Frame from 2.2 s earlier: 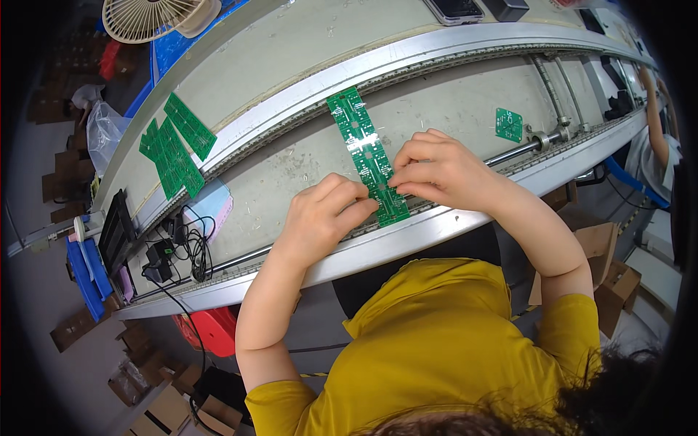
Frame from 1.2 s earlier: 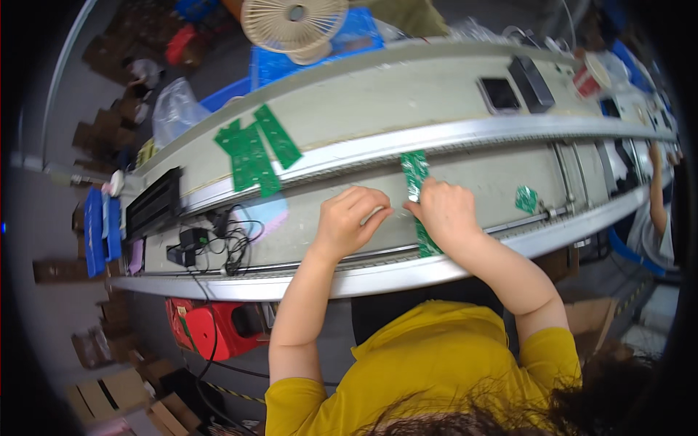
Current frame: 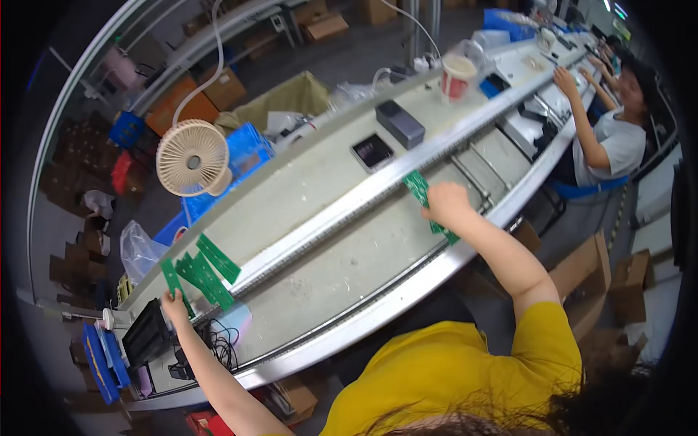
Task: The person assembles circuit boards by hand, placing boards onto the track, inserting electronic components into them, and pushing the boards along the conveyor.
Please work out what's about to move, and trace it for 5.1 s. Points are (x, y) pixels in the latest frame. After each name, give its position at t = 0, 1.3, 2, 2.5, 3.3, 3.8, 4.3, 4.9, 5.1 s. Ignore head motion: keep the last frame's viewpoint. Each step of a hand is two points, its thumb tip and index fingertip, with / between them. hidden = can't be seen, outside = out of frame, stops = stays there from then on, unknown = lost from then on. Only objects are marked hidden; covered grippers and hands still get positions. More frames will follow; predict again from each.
long green circuit board: (176, 287) (349, 272) (334, 280) (333, 281) (325, 283) (338, 278) stops
left hand: (191, 286)/(181, 285) (354, 274)/(347, 263) (334, 282)/(329, 272) (334, 286)/(327, 273) (326, 282)/(319, 272) (327, 277)/(312, 268) (437, 267)/(437, 258) (433, 266)/(439, 269) (429, 256)/(436, 261)
right hand: (427, 212)/(439, 204) (437, 198)/(452, 200) (470, 195)/(473, 193) (471, 198)/(473, 195) (446, 190)/(450, 188) (451, 184)/(455, 183) (440, 264)/(439, 260) (446, 267)/(443, 264) (440, 260)/(437, 257)

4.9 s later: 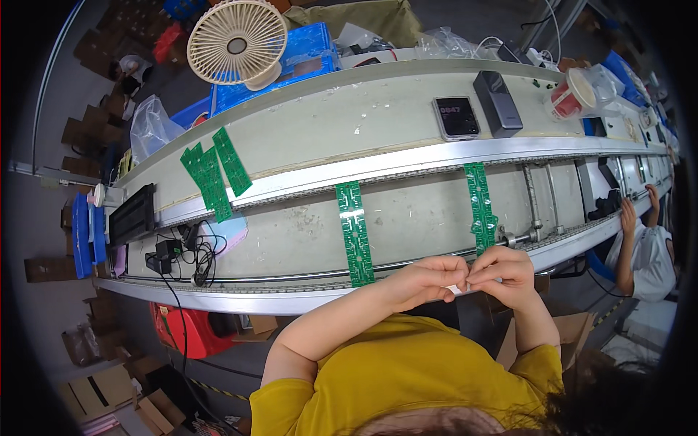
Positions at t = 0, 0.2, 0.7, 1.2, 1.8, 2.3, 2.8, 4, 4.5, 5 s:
left hand: (458, 278)/(462, 284) (460, 267)/(464, 277) (465, 238)/(473, 249) (484, 280)/(490, 244) unknown
right hand: (470, 286)/(470, 283) (469, 277)/(468, 275) (486, 233)/(486, 229) (492, 186)/(490, 182) (490, 189)/(487, 184) unknown

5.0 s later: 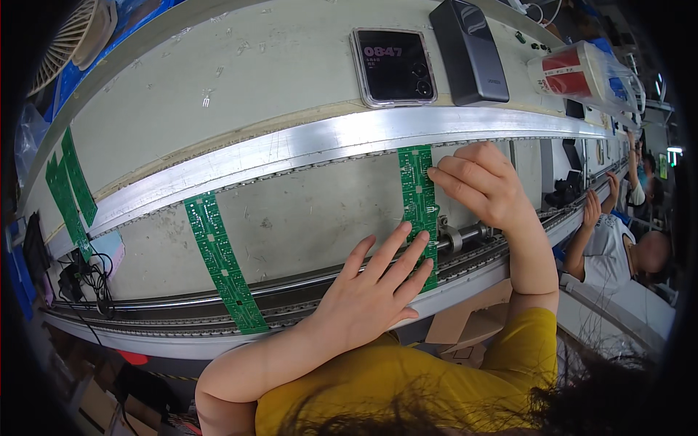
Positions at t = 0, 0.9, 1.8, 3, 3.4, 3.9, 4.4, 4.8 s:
long green circuit board: (420, 217) (421, 220) (484, 194) (554, 166) (575, 199) stops
long green circuit board: (222, 265) (222, 265) (222, 265) (236, 262) (238, 268) stops
right hand: (444, 183)/(439, 172) (408, 216)/(435, 223) (466, 185)/(482, 191) (548, 163)/(557, 166) (414, 103)/(414, 70) (262, 51)/(247, 34) (213, 45)/(197, 45) (270, 75)/(250, 75)

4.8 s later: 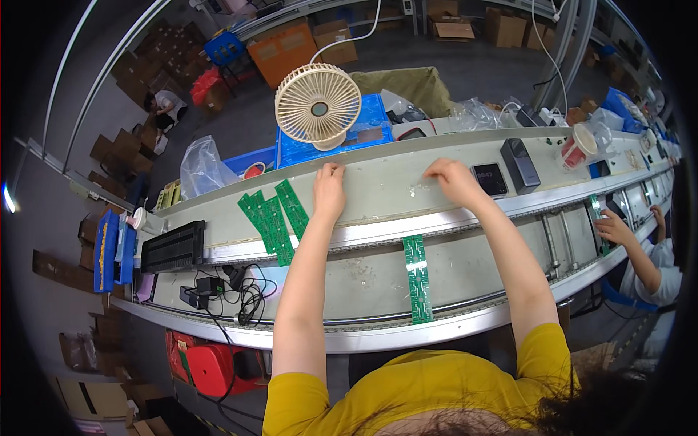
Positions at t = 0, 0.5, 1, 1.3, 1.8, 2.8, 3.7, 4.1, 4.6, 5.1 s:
left hand: (339, 179)/(343, 169) (348, 210)/(351, 205) (358, 210)/(356, 211) (367, 206)/(365, 207) (353, 213)/(356, 208) (372, 240)/(372, 235) (398, 260)/(401, 254) stops
right hand: (436, 187)/(424, 186) (455, 195)/(447, 188) (436, 183)/(438, 180) (443, 187)/(442, 184) (440, 245)/(436, 239) (436, 253)/(432, 251) (429, 210)/(427, 206) (431, 209)/(429, 206) (435, 201)/(431, 191) (437, 221)/(435, 218)

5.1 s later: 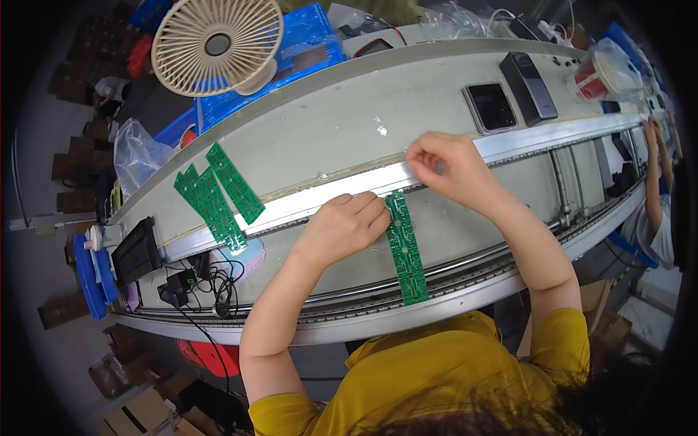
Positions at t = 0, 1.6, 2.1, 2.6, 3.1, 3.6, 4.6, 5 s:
left hand: (371, 216)/(380, 210) (332, 170)/(329, 161) (339, 176)/(336, 167) (366, 207)/(367, 198) (381, 238)/(388, 236) (382, 240)/(389, 236) (339, 204)/(338, 200) (320, 169)/(315, 169)
right hand: (419, 165)/(416, 162) (419, 209)/(412, 209) (420, 208)/(413, 208) (412, 180)/(408, 175) (390, 160)/(388, 157) (392, 163)/(385, 156) (432, 229)/(422, 225) (428, 233)/(419, 236)

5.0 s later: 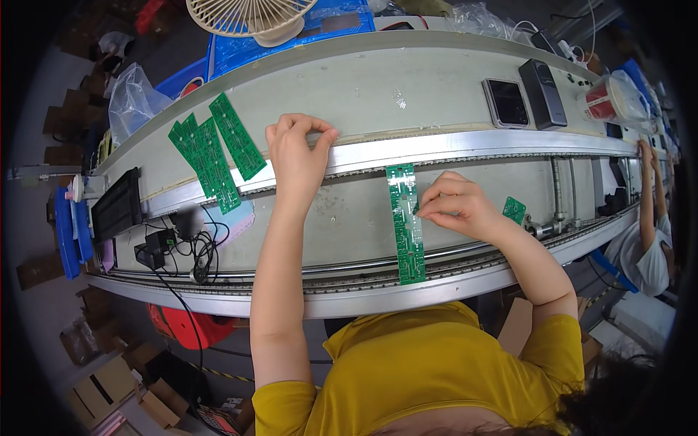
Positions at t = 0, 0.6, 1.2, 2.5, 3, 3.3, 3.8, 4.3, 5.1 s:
left hand: (329, 134)/(324, 133) (321, 126)/(321, 124) (322, 129)/(321, 119) (369, 201)/(372, 193) (390, 249)/(397, 244) (389, 250)/(396, 247) (386, 247)/(392, 243) (385, 244)/(389, 237) (383, 240)/(394, 240)
right hand: (430, 215)/(422, 215) (430, 218)/(421, 217) (430, 217)/(421, 214) (427, 220)/(418, 213) (421, 220)/(415, 211) (414, 223)/(412, 212) (427, 226)/(423, 212) (445, 202)/(447, 198) (445, 197)/(441, 191)

